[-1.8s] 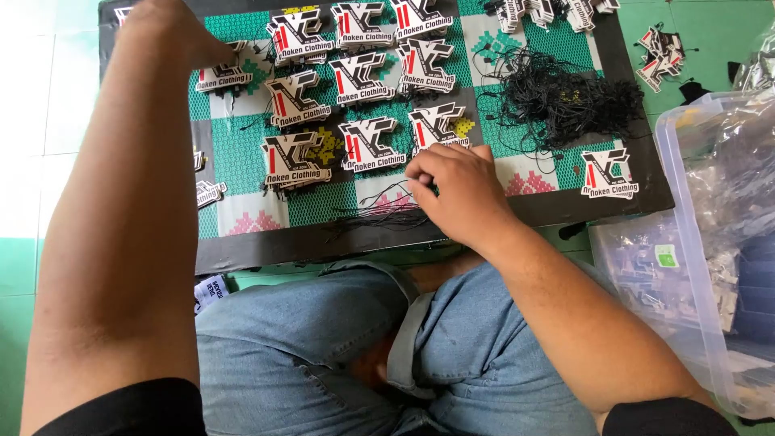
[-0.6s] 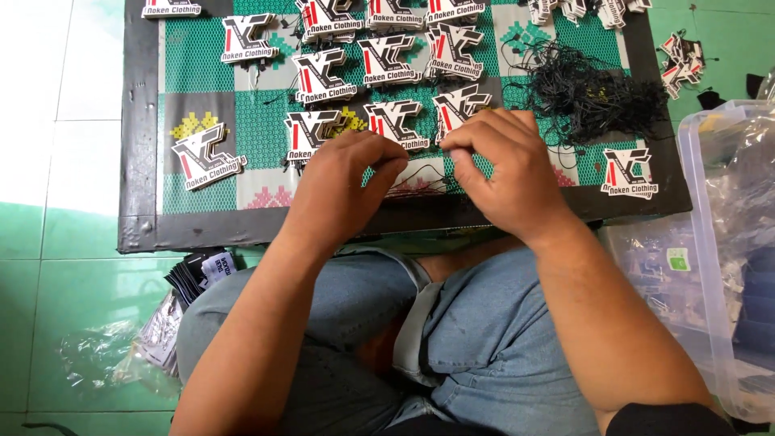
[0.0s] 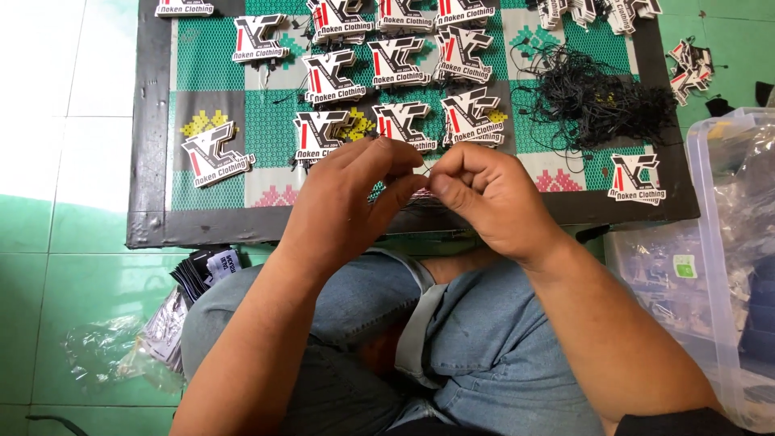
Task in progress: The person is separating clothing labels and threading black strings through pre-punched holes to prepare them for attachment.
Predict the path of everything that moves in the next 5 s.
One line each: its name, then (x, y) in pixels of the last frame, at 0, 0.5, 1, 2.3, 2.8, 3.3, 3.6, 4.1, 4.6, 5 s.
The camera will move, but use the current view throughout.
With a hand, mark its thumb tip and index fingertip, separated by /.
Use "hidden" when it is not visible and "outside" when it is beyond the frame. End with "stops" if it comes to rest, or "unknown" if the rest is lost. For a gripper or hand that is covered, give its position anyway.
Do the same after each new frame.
Noken Clothing logo label: (213, 155) (211, 151) (209, 149) (404, 180) (399, 183) (390, 180) (393, 178) (385, 182) (383, 162) (375, 150)
left hand: (417, 177)/(418, 163) (298, 145)/(270, 126) (212, 159)/(183, 171) (401, 179)/(410, 179) (412, 189)/(417, 179) (397, 186)/(403, 180) (393, 185)/(397, 181) (381, 185)/(386, 178) (372, 164)/(374, 156) (368, 157)/(372, 153)
right hand: (430, 176)/(425, 182) (430, 175)/(426, 178) (430, 170)/(434, 177) (432, 166)/(434, 169) (421, 170)/(414, 165) (427, 178)/(426, 178) (440, 174)/(435, 174) (444, 163)/(441, 161) (432, 169)/(430, 166) (460, 162)/(460, 159)

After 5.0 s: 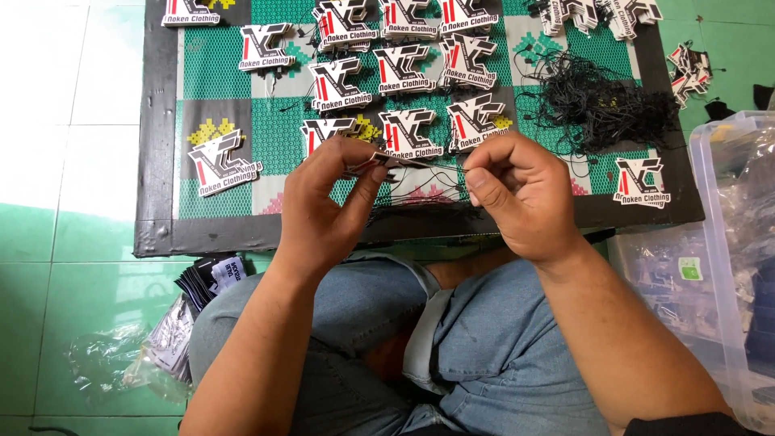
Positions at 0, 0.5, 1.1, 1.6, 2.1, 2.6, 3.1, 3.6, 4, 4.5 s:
Noken Clothing logo label: (387, 160) (386, 163) (400, 170) (251, 30) (264, 41) (271, 43) stops
thin black string: (434, 166) (437, 169) (411, 196) hidden hidden hidden hidden hidden hidden hidden
thin black string: hidden hidden hidden hidden hidden hidden hidden (434, 175) (424, 188) (451, 191)
left hand: (376, 166)/(381, 162) (380, 169)/(387, 165) (395, 162)/(389, 156) (234, 32)/(224, 8) (270, 29)/(222, 23) (286, 23)/(232, 15) (403, 173)/(407, 136) (388, 173)/(394, 168) (418, 199)/(426, 182) (239, 143)/(188, 150)
right hand: (468, 170)/(467, 167) (475, 170)/(471, 171) (405, 201)/(403, 197) (436, 180)/(429, 178) (444, 179)/(440, 179) (429, 188)/(431, 179) (430, 172)/(433, 172) (466, 168)/(476, 179) (405, 203)/(389, 181) (432, 186)/(432, 196)

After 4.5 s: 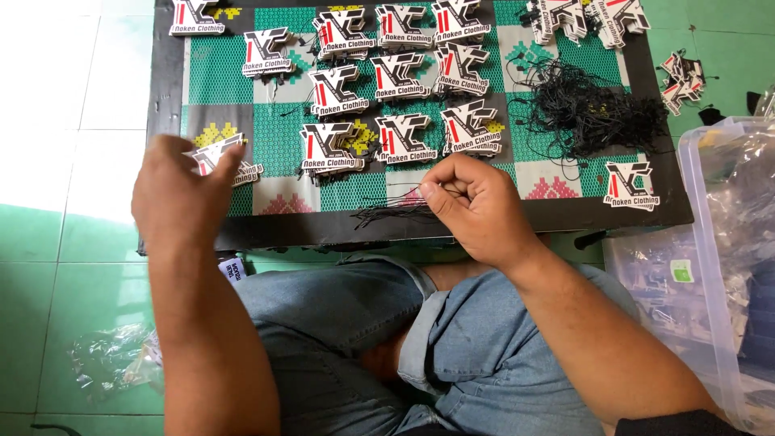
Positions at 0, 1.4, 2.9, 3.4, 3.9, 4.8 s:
Noken Clothing logo label: (222, 159) (412, 181) (418, 201) (404, 168) (435, 214) (436, 195)
left hand: (240, 145)/(192, 152) (401, 178)/(400, 192) (413, 185)/(411, 199) (397, 149)/(399, 168) (434, 220)/(437, 211) (428, 202)/(430, 200)
right hand: (424, 186)/(423, 195) (452, 169)/(448, 169) (433, 185)/(428, 181) (437, 184)/(426, 180) (452, 170)/(401, 177) (440, 192)/(432, 204)

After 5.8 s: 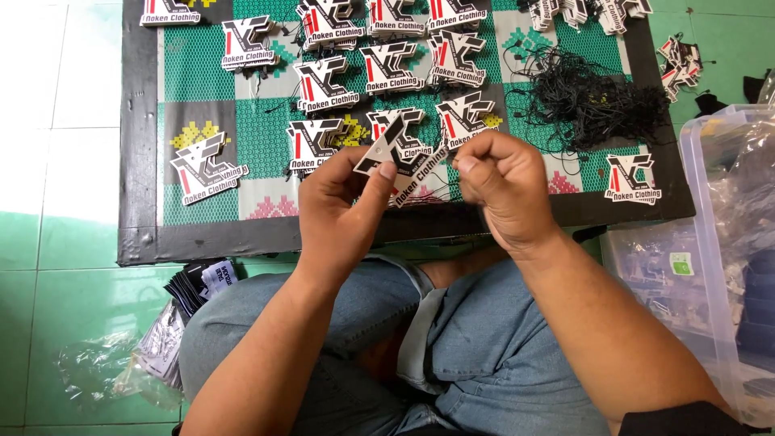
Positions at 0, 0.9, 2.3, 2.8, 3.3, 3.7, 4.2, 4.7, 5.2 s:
Noken Clothing logo label: (397, 157) (420, 171) (408, 177) (401, 172) (400, 173) (403, 174) (398, 172) (395, 172) (405, 176)
thin black string: (453, 155) (431, 192) (441, 198) (432, 192) (436, 191) (437, 195) (432, 192) (413, 184) (439, 195)
left hand: (389, 167)/(395, 161) (425, 189)/(424, 172) (411, 181)/(413, 198) (403, 176)/(410, 195) (405, 177)/(409, 194) (404, 178)/(412, 193) (399, 175)/(408, 187) (398, 177)/(401, 192) (415, 186)/(412, 180)
right hand: (460, 159)/(456, 159) (435, 183)/(437, 190) (427, 189)/(427, 191) (423, 188)/(422, 191) (422, 181)/(422, 178) (424, 183)/(422, 187) (420, 186)/(419, 191) (416, 180)/(405, 176) (428, 177)/(432, 180)

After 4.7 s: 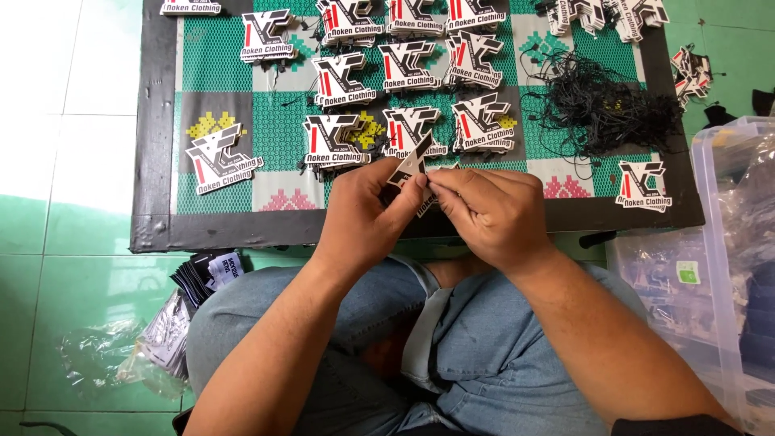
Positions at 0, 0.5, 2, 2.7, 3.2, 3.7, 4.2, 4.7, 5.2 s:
Noken Clothing logo label: (413, 170) (422, 174) (443, 183) (429, 195) (430, 197) (427, 203) (424, 209) (420, 173) (284, 48)
thin black string: (431, 182) (455, 194) (463, 191) (445, 184) (442, 183) (438, 185) (447, 188) (419, 207) hidden
left hand: (416, 174)/(417, 189) (432, 184)/(429, 178) (434, 196)/(434, 183) (427, 202)/(431, 196) (422, 205)/(423, 199) (426, 206)/(420, 204) (419, 221)/(414, 216) (408, 180)/(401, 164) (282, 46)/(274, 28)
right hand: (434, 178)/(423, 173) (446, 176)/(449, 178) (447, 180)/(447, 157) (437, 195)/(431, 189) (427, 192)/(416, 188) (440, 204)/(437, 201) (471, 171)/(473, 166) (415, 204)/(418, 197) (424, 196)/(423, 197)

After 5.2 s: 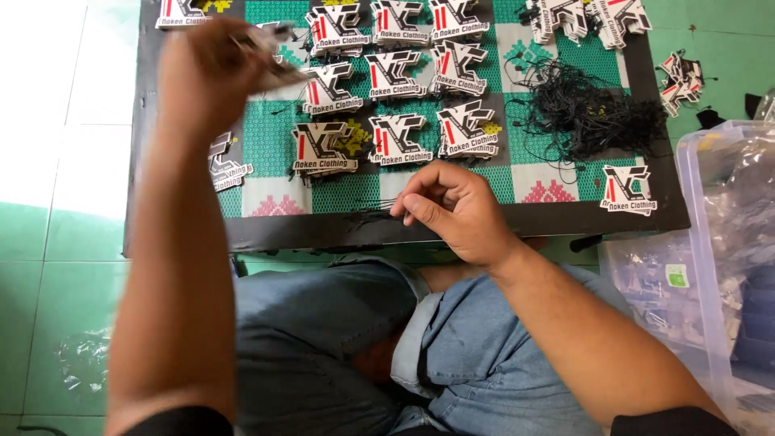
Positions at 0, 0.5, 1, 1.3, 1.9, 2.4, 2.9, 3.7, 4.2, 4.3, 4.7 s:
Noken Clothing logo label: (272, 58) (254, 43) (262, 48) (265, 48) (257, 48) stops
left hand: (270, 56)/(262, 39) (247, 42)/(233, 15) (277, 47)/(235, 49) (273, 41)/(236, 45) (376, 152)/(374, 127) (413, 190)/(408, 167) (397, 174)/(400, 172) (410, 203)/(410, 202) (354, 198)/(338, 179) (262, 164)/(224, 158) (233, 164)/(199, 172)
right hand: (405, 200)/(405, 201) (417, 193)/(411, 196) (419, 188)/(419, 181) (419, 190)/(416, 178) (430, 183)/(433, 181) (431, 178)/(441, 182) (454, 151)/(446, 150) (454, 162)/(431, 162) (419, 186)/(420, 194) (430, 170)/(430, 175) (430, 169)/(431, 173)

